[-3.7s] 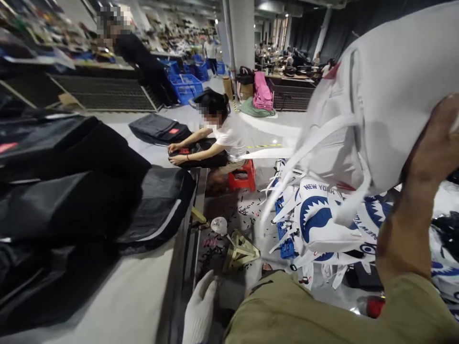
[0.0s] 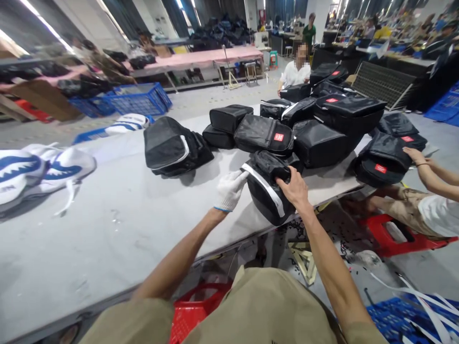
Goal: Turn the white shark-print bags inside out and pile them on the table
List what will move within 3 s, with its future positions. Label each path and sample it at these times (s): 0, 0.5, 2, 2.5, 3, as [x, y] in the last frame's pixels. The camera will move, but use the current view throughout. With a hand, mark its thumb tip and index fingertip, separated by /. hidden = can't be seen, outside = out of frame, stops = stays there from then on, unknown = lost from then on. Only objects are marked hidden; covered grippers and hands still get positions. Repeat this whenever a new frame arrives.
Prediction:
white shark-print bag with black lining: [268, 186] [266, 183] [265, 209] [278, 202] [296, 246]
left hand: [246, 182]/[249, 178] [254, 195]/[255, 192] [244, 215]/[245, 205] [267, 209]/[269, 209] unknown
right hand: [277, 179]/[287, 168] [273, 178]/[282, 173] [281, 182]/[280, 168] [278, 199]/[276, 179] [327, 259]/[329, 245]

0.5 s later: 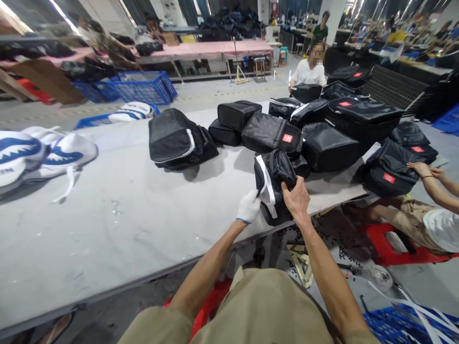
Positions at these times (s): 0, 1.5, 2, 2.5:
white shark-print bag with black lining: [275, 186] [273, 213] [286, 207] [308, 258]
left hand: [262, 197]/[264, 194] [249, 216]/[250, 206] [274, 211]/[275, 211] unknown
right hand: [285, 182]/[294, 177] [292, 187]/[293, 172] [287, 204]/[289, 184] [342, 276]/[343, 261]

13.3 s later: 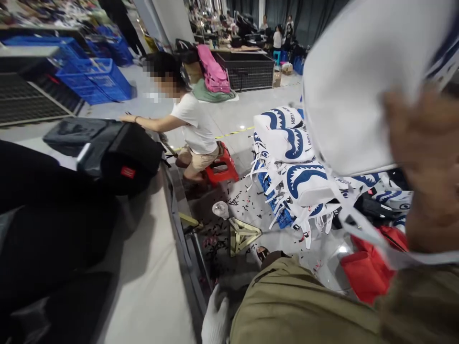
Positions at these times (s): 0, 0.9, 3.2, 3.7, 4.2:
white shark-print bag with black lining: [373, 86] [321, 178] hidden hidden hidden
left hand: [220, 297]/[218, 285] [242, 282]/[243, 273] unknown
right hand: [362, 139]/[364, 146] [302, 178]/[306, 176] unknown

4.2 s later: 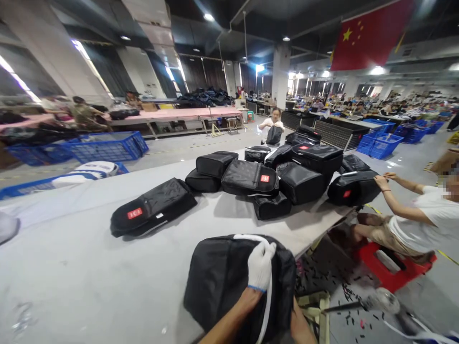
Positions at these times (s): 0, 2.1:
black-lined bag with white zipper trim: [240, 287] [276, 261]
left hand: [273, 240]/[265, 255] [279, 292]/[282, 291]
right hand: [284, 290]/[279, 285] [295, 264]/[296, 249]

